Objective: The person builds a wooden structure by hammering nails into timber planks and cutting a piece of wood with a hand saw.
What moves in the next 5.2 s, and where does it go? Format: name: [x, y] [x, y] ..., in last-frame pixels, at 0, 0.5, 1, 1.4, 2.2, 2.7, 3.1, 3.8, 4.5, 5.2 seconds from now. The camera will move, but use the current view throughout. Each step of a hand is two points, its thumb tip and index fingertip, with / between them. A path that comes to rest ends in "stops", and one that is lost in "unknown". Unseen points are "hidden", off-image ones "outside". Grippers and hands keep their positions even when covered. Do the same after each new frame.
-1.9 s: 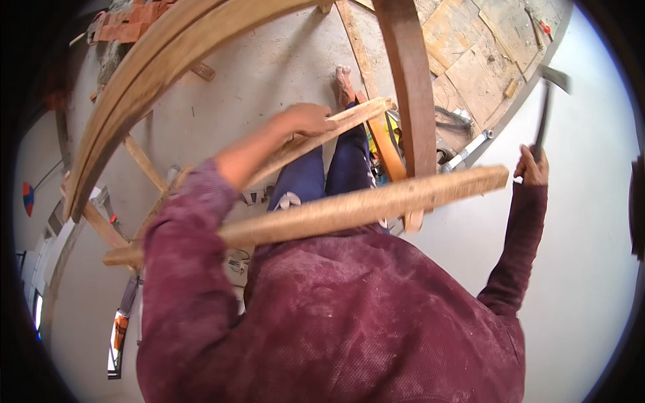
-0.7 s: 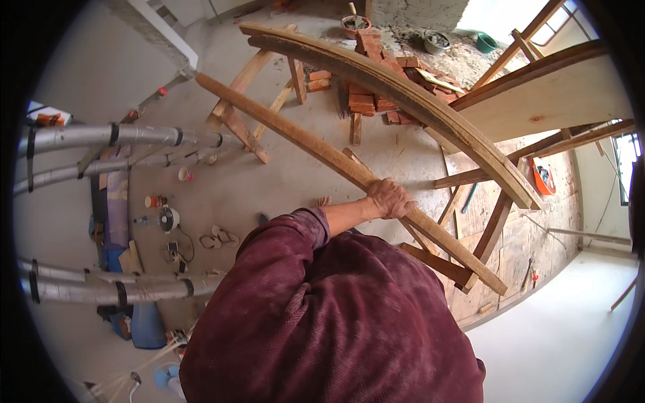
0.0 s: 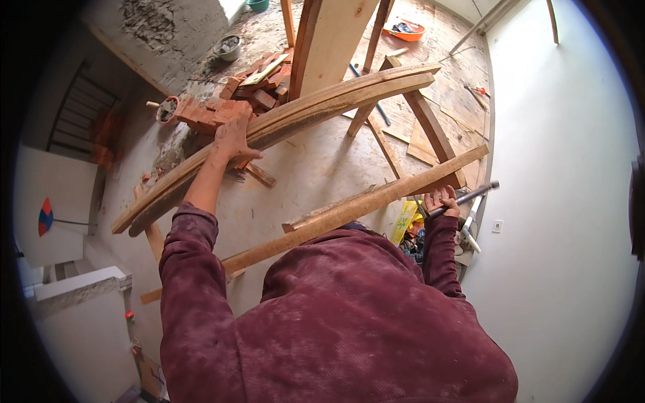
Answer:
hatchet with dark metal handle: [470, 196] [454, 181] [455, 131] [470, 137] [439, 245] [430, 240] [437, 236] [443, 255] [452, 156] [356, 122]
long plank with rough bark edge: [272, 131] [285, 135] [281, 116] [271, 127] hidden hidden hidden [301, 170] [333, 193] [345, 180]
left hand: [258, 155]/[247, 110] [250, 159]/[241, 135] [263, 130]/[253, 106] [265, 118]/[256, 133] [121, 87]/[134, 82] unknown
right hand: [443, 200]/[448, 188] [431, 187]/[432, 178] [432, 143]/[431, 135] [449, 143]/[450, 137] [422, 251]/[420, 245] [418, 257]/[415, 254] [425, 251]/[421, 250] [424, 276]/[424, 272] [432, 210]/[437, 189] [393, 135]/[378, 116]

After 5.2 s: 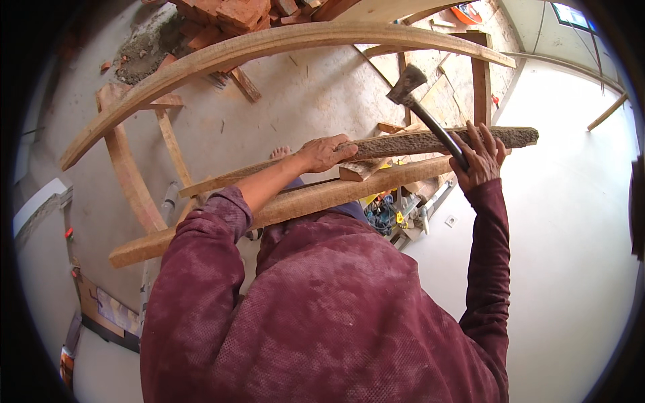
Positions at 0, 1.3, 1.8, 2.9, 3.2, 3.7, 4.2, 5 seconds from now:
hatchet with dark metal handle: [427, 119] [407, 166] [417, 187] [451, 124] [450, 106] [434, 121] [432, 138] [433, 118]
long plank with rough bark edge: [363, 149] [351, 172] [343, 175] [336, 150] [337, 134] [315, 151] [322, 155] [326, 135]
left hand: [355, 150]/[347, 149] [327, 163]/[326, 158] [343, 159]/[327, 165] [332, 175]/[322, 140] [327, 147]/[316, 130] [315, 154]/[309, 140] [330, 164]/[312, 134] [344, 162]/[328, 132]
right hand: [457, 159]/[455, 133] [475, 171]/[464, 153] [481, 178]/[471, 162] [488, 147]/[488, 131] [488, 135]/[487, 118] [485, 139]/[476, 127] [484, 151]/[469, 140] [477, 140]/[461, 123]

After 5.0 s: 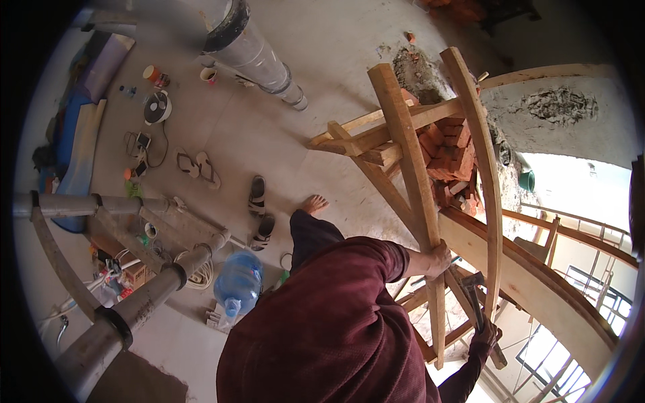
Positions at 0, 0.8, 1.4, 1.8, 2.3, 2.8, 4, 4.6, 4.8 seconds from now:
hatchet with dark metal handle: [477, 304] [420, 349] [337, 310] [307, 346] [276, 326] hidden [285, 273] [300, 282] [302, 279]
long plank with rough bark edge: [439, 257] [438, 262] [443, 255] [450, 249] [470, 237] [491, 224] [485, 244] [475, 224] [466, 233]
left hand: [426, 274]/[441, 257] [419, 262]/[438, 253] [416, 253]/[442, 239] [419, 250]/[441, 242] [426, 241]/[443, 232] [429, 221]/[442, 210] [437, 236]/[455, 220] [429, 226]/[448, 213] [430, 237]/[448, 224]
right hand: [481, 328]/[483, 316] [407, 343]/[410, 337] [328, 318]/[323, 322] [319, 343]/[313, 341] [286, 329]/[282, 328] [305, 283]/[300, 280] [268, 287]/[266, 286] [298, 280]/[296, 278] [301, 281]/[300, 280]

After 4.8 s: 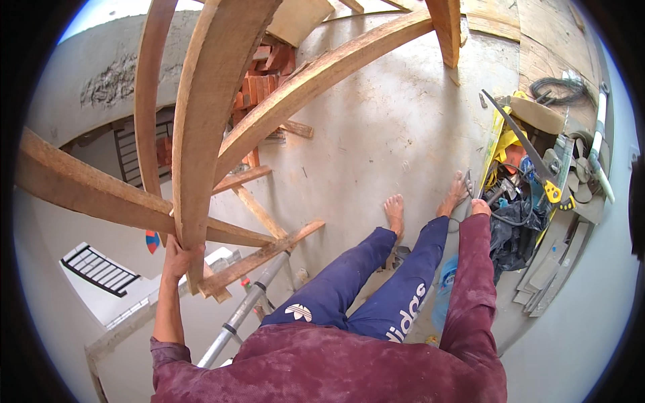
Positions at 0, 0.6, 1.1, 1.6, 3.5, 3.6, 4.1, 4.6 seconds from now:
hatchet with dark metal handle: [471, 191] hidden [107, 176] [164, 176] [128, 222] [115, 210] [94, 196] [115, 211]
long plank with rough bark edge: [166, 217] [200, 211] [192, 223] [190, 240] [190, 236] [188, 237] [190, 236] [207, 233]
long steel nail: hidden hidden [103, 268] [157, 235] [171, 226] [169, 228] [170, 229] [172, 236]
left hand: [201, 249]/[187, 225] [219, 257]/[195, 226] [176, 226]/[203, 217] [177, 230]/[197, 226] [186, 225]/[199, 229] [183, 225]/[195, 228] [189, 227]/[197, 230] [215, 265]/[216, 220]
right hand: [472, 199]/[471, 198] [559, 288]/[563, 277] [106, 253]/[105, 252] [162, 231]/[163, 226] [107, 253]/[109, 248] [100, 246]/[102, 242] [91, 241]/[96, 239] [96, 249]/[98, 250]

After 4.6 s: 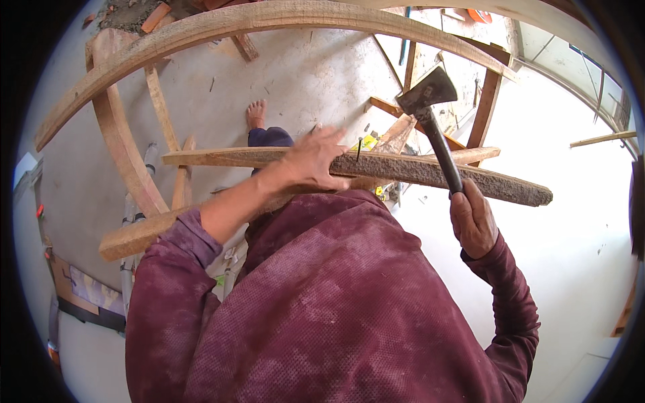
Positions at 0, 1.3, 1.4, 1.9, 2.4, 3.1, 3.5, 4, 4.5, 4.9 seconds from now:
hatchet with dark metal handle: [436, 136] [446, 88] [563, 73] [586, 106] [589, 148] [408, 168] [402, 176] [403, 182] stops
left hand: [338, 188]/[346, 147] [334, 195]/[334, 146] [332, 193]/[333, 144] [335, 194]/[327, 146] [336, 192]/[325, 146] [332, 193]/[331, 141] [335, 193]/[332, 142] [337, 195]/[332, 147] [338, 194]/[332, 151] [337, 189]/[331, 146]
right hand: [459, 194]/[458, 197] [476, 163]/[475, 174] [549, 138]/[511, 146] [552, 153]/[512, 154] [544, 167]/[516, 166] [439, 204]/[445, 207] [429, 216]/[433, 221] [425, 220]/[427, 217] [423, 221]/[429, 225] [439, 206]/[442, 205]

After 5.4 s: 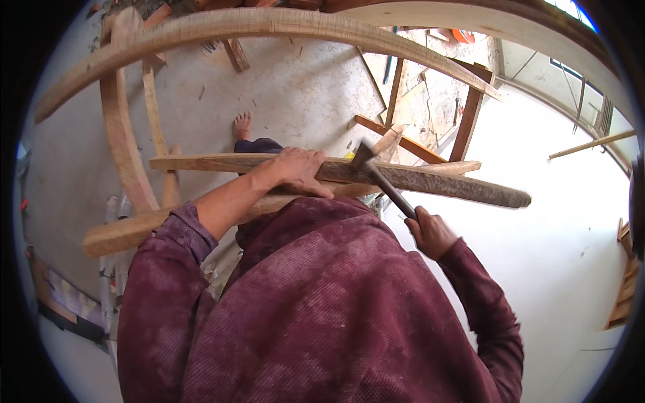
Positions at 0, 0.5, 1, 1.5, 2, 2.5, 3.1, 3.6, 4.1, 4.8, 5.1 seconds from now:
hatchet with dark metal handle: [388, 188] [392, 173] [442, 214] [362, 218] [342, 242] [329, 233] [335, 186] [348, 171] [344, 161] [349, 216] [364, 233]
long plank with rough bark edge: [350, 170] [345, 170] [351, 150] [373, 170] stops
long steel nail: hidden hidden hidden hidden hidden hidden hidden [277, 25] [289, 43] [309, 216] hidden
left hand: [327, 197]/[320, 155] [329, 195]/[318, 155] [318, 191]/[324, 134] [314, 200]/[317, 155] [310, 247]/[300, 241] [306, 227]/[292, 221] [292, 94]/[291, 91] [285, 36]/[278, 36] [290, 59]/[290, 56] [305, 226]/[303, 224] [205, 232]/[204, 232]
right hand: [410, 221]/[416, 221] [428, 193]/[435, 189] [425, 233]/[415, 230] [364, 237]/[364, 233] [336, 261]/[336, 258] [321, 243]/[321, 243] [331, 196]/[329, 195] [344, 178]/[338, 179] [338, 167]/[335, 167] [352, 235]/[351, 228] [373, 261]/[367, 244]

